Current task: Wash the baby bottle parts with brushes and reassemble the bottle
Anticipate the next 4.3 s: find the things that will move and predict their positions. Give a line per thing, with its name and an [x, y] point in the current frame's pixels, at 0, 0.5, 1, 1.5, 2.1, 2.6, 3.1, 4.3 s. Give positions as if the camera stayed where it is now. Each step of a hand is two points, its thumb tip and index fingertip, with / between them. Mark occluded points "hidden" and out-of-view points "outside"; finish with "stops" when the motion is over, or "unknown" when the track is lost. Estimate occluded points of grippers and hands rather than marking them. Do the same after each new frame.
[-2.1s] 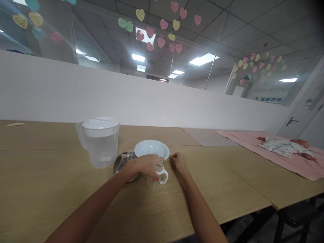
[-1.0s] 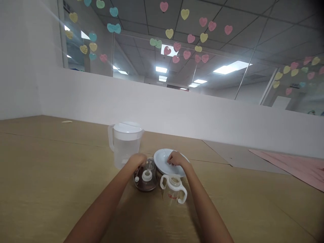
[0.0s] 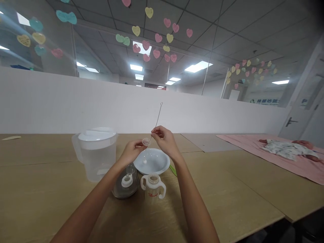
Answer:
thin wire straw brush: [157, 122] [150, 124] [147, 127] [144, 138] [144, 140] [152, 132] [167, 132] [161, 150]
bottle straw with disc and white weight: [145, 147] [145, 147] [145, 148] [149, 150] [145, 150] [151, 139] [156, 140] [147, 146]
left hand: [147, 146]/[149, 145] [147, 145]/[149, 143] [148, 144]/[151, 142] [151, 148]/[154, 149] [152, 144]/[155, 144] [153, 143]/[157, 141] [158, 143]/[165, 142] [147, 144]/[148, 146]
right hand: [153, 133]/[152, 133] [152, 135]/[150, 135] [152, 137]/[149, 137] [160, 127]/[156, 135] [152, 134]/[149, 135] [173, 122]/[169, 127] [194, 119]/[193, 123] [165, 143]/[166, 141]

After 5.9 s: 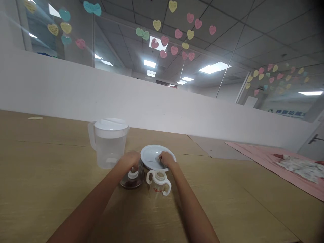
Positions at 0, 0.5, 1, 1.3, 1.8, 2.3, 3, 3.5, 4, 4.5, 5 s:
bottle straw with disc and white weight: hidden [162, 138] [164, 148] [162, 159] [161, 175] stops
white screw collar ring: [133, 173] [136, 160] [139, 159] [139, 160] [142, 155] [156, 140] [167, 142] [165, 142] [167, 142] [176, 137] [176, 154]
clear silicone nipple: hidden hidden hidden hidden hidden [158, 138] [164, 140] [163, 140] [164, 140] [175, 131] [172, 146]
left hand: [136, 173]/[137, 171] [133, 157]/[135, 159] [138, 153]/[136, 156] [138, 154]/[136, 157] [142, 148]/[142, 152] [152, 137]/[157, 137] [161, 133]/[161, 135] [161, 138]/[163, 140] [163, 135]/[165, 136] [164, 165]/[163, 149] [162, 179]/[163, 170]

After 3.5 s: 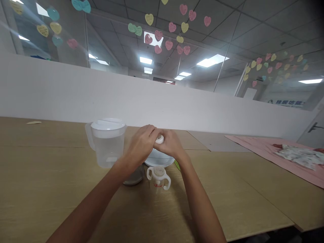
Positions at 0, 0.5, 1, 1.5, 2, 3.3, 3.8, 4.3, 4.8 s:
white screw collar ring: [159, 139] [161, 138] [171, 133] [171, 150] [160, 165] stops
clear silicone nipple: [159, 137] [159, 136] [170, 127] [168, 142] [160, 159] [156, 160] [156, 160] [157, 160] [158, 161]
left hand: [156, 135]/[159, 137] [157, 132]/[160, 133] [160, 161]/[160, 146] [159, 175]/[161, 166] [156, 181]/[158, 169] [153, 178]/[154, 170] [152, 177]/[154, 169] [154, 179]/[154, 170] [156, 178]/[156, 170]
right hand: [151, 141]/[155, 141] [154, 146]/[156, 141] [169, 124]/[167, 130] [166, 144]/[165, 149] [162, 160]/[157, 159] [156, 159]/[154, 160] [154, 161]/[153, 155] [154, 158]/[152, 152] [154, 162]/[156, 154]

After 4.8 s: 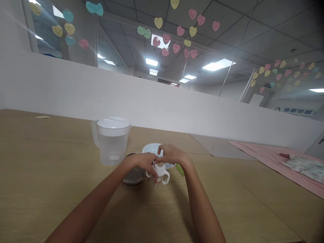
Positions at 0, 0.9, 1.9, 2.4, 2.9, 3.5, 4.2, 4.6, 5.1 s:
bottle straw with disc and white weight: hidden hidden [161, 165] [162, 156] [157, 143] [153, 148] [152, 154] [154, 157] [154, 157]
white screw collar ring: [160, 166] [160, 168] [163, 155] [168, 143] [184, 138] [187, 138] [179, 140] [168, 139] [157, 136]
clear silicone nipple: [160, 162] [160, 163] [164, 149] [171, 139] [189, 136] [192, 136] [182, 136] [172, 137] [162, 134]
left hand: [158, 179]/[158, 171] [157, 182]/[158, 171] [154, 183]/[160, 171] [168, 148]/[170, 149] [161, 142]/[161, 144] [157, 145]/[157, 149] [152, 152]/[154, 148] [166, 151]/[167, 136] [162, 141]/[163, 131]
right hand: [156, 163]/[158, 155] [160, 167]/[160, 164] [169, 148]/[160, 150] [178, 139]/[171, 136] [193, 136]/[189, 131] [196, 136]/[192, 130] [187, 135]/[182, 132] [178, 136]/[172, 134] [163, 135]/[160, 130]

